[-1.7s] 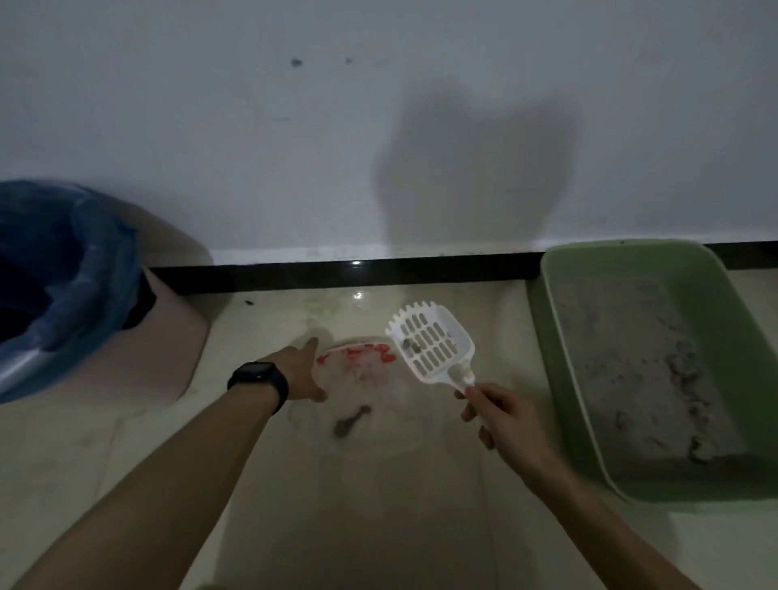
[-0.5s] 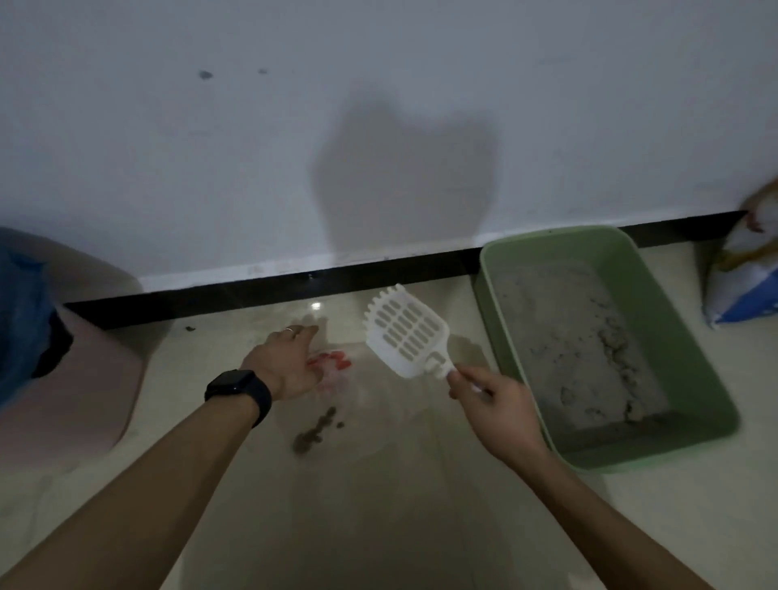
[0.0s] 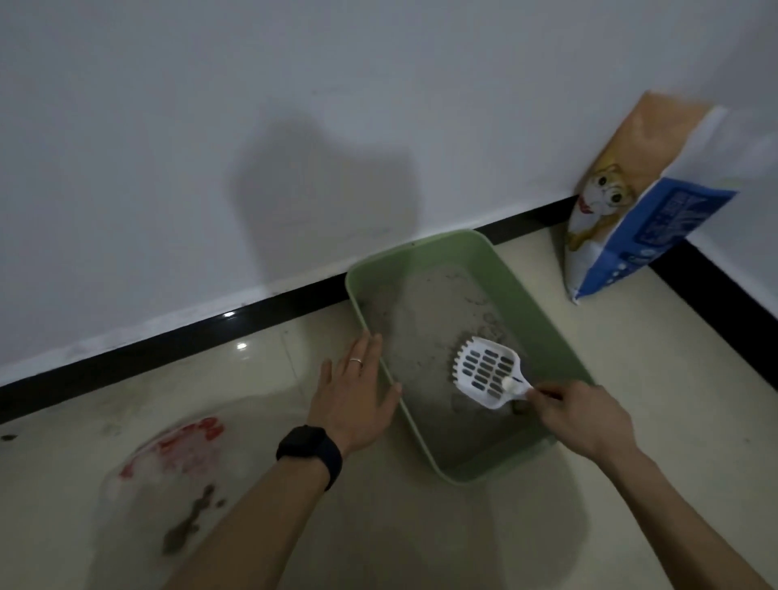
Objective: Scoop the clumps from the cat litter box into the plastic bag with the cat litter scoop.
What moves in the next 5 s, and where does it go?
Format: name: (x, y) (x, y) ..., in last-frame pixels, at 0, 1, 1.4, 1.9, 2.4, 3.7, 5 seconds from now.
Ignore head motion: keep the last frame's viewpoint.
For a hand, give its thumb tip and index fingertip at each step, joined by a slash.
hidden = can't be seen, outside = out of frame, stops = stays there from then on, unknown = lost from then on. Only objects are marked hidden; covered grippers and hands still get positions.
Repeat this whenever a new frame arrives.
white slotted litter scoop: (492, 375) (432, 359) (450, 324) (447, 321) (421, 333) (228, 431) (490, 351)
left hand: (397, 379)/(375, 330) (412, 393)/(390, 342) (413, 395)/(389, 343) (401, 400)/(386, 345) (352, 400)/(343, 347) (146, 485)/(139, 422) (403, 379)/(389, 327)
right hand: (528, 386)/(524, 392) (464, 376)/(457, 377) (483, 364)/(475, 367) (478, 362)/(468, 365) (456, 372)/(447, 381) (278, 452)/(273, 445) (481, 378)/(473, 377)

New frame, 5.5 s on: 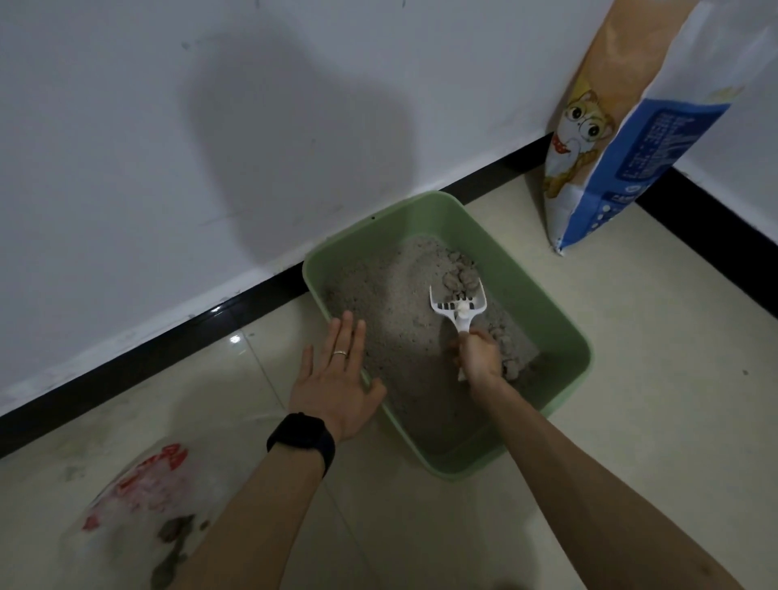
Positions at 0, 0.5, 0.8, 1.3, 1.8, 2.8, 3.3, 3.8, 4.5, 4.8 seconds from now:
white slotted litter scoop: (459, 307) (433, 298) (431, 311) (419, 315) (306, 377) (176, 496) (223, 414) (469, 318) (450, 273) (440, 265)
left hand: (381, 372)/(358, 316) (379, 372)/(354, 316) (377, 379)/(347, 325) (377, 379)/(348, 326) (152, 458)/(121, 411) outside/(95, 489) (152, 499)/(122, 427) (344, 374)/(325, 323) (354, 338)/(326, 289) (353, 339)/(326, 287)
right hand: (464, 335)/(453, 336) (460, 349)/(448, 352) (456, 364)/(446, 376) (449, 373)/(439, 383) (355, 434)/(344, 439) (272, 511)/(242, 492) (284, 453)/(273, 464) (492, 354)/(481, 369) (473, 295)/(468, 308) (461, 287)/(454, 297)

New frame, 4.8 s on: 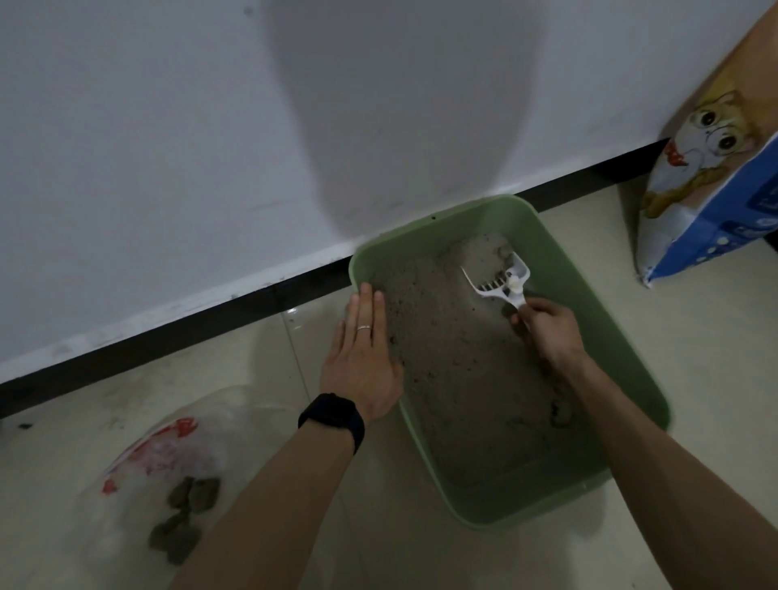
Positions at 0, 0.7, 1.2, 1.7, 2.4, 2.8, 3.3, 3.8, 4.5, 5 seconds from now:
white slotted litter scoop: (500, 281) (492, 307) (487, 333) (343, 363) (179, 503) (179, 486) (354, 364) (609, 394) (500, 367) (503, 369)
left hand: (390, 349)/(370, 290) (404, 355)/(378, 306) (406, 417)/(388, 350) (179, 444)/(151, 386) (79, 540)/(71, 455) (85, 537)/(87, 453) (242, 435)/(225, 372) (439, 418)/(414, 349) (425, 403)/(388, 332) (427, 413)/(387, 335)
right hand: (521, 309)/(510, 319) (527, 370)/(508, 369) (521, 404)/(502, 401) (388, 434)/(370, 435) (234, 531)/(229, 504) (239, 524)/(235, 494) (413, 419)/(403, 420) (653, 405)/(658, 391) (537, 383)/(539, 399) (543, 402)/(540, 430)

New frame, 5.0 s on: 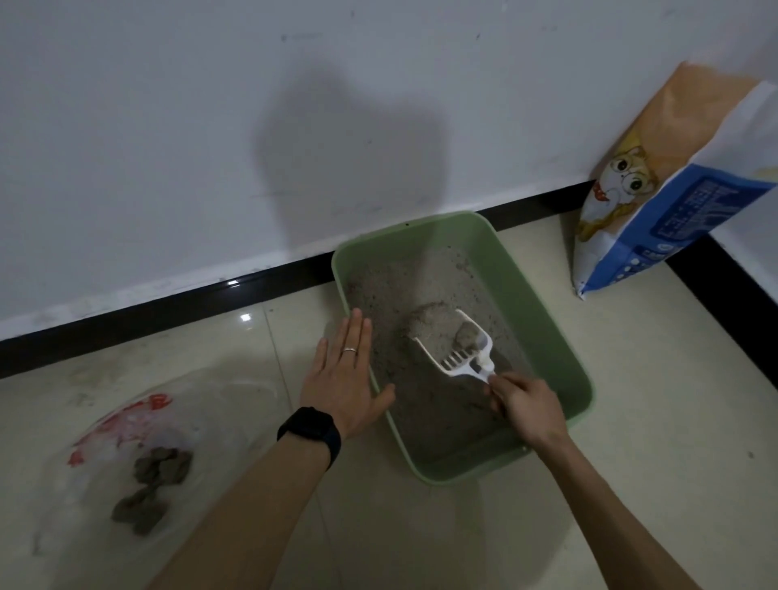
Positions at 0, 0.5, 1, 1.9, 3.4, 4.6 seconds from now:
white slotted litter scoop: (461, 350) (469, 328) (451, 326) (145, 457) (469, 341) (443, 311)
left hand: (396, 381)/(364, 316) (397, 379)/(363, 317) (367, 390)/(357, 331) (62, 501)/(72, 419) (372, 351)/(352, 299) (384, 352)/(358, 303)
right hand: (492, 377)/(489, 401) (493, 381)/(483, 406) (482, 376)/(469, 403) (194, 465)/(216, 475) (500, 364)/(497, 376) (472, 355)/(461, 363)

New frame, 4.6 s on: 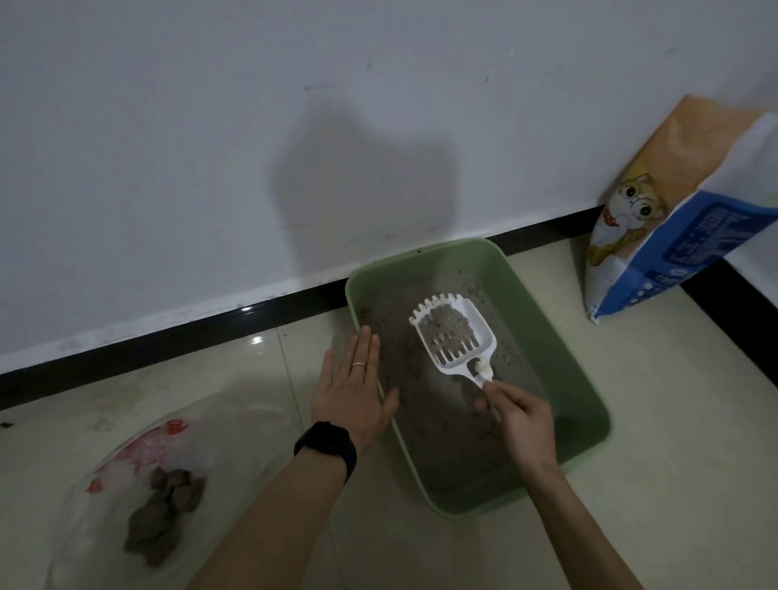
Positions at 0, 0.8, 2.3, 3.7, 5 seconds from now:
white slotted litter scoop: (456, 338) (403, 348) (151, 495) (446, 419) (389, 346)
left hand: (398, 379)/(372, 330) (304, 397)/(301, 349) (40, 563)/(69, 462) (399, 399)/(375, 347) (399, 401)/(374, 359)
right hand: (486, 383)/(475, 392) (442, 394)/(427, 411) (211, 508)/(218, 486) (485, 423)/(507, 446) (420, 370)/(408, 376)

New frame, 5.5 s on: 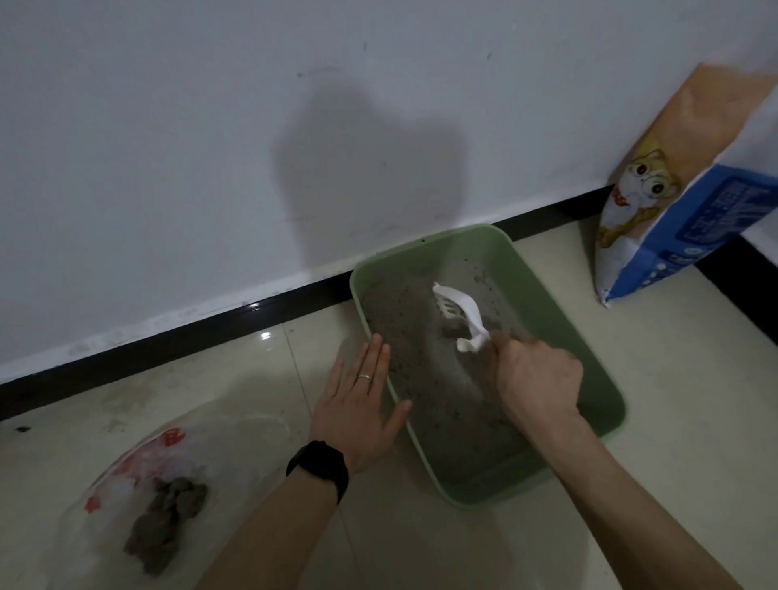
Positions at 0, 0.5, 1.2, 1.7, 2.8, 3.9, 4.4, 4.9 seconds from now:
white slotted litter scoop: (461, 314) (393, 313) (399, 308) (447, 325) (225, 448) (173, 503) (211, 452) (229, 458)
left hand: (409, 397)/(383, 342) (410, 394)/(383, 346) (410, 395)/(384, 341) (408, 396)/(383, 340) (137, 481)/(116, 421) (120, 518)/(115, 453) (145, 489)/(132, 432) (170, 480)/(162, 418)
right hand: (499, 342)/(500, 344) (418, 341)/(415, 350) (423, 340)/(413, 344) (479, 367)/(469, 368) (281, 468)/(267, 474) (229, 513)/(229, 494) (271, 470)/(260, 464) (284, 481)/(282, 463)

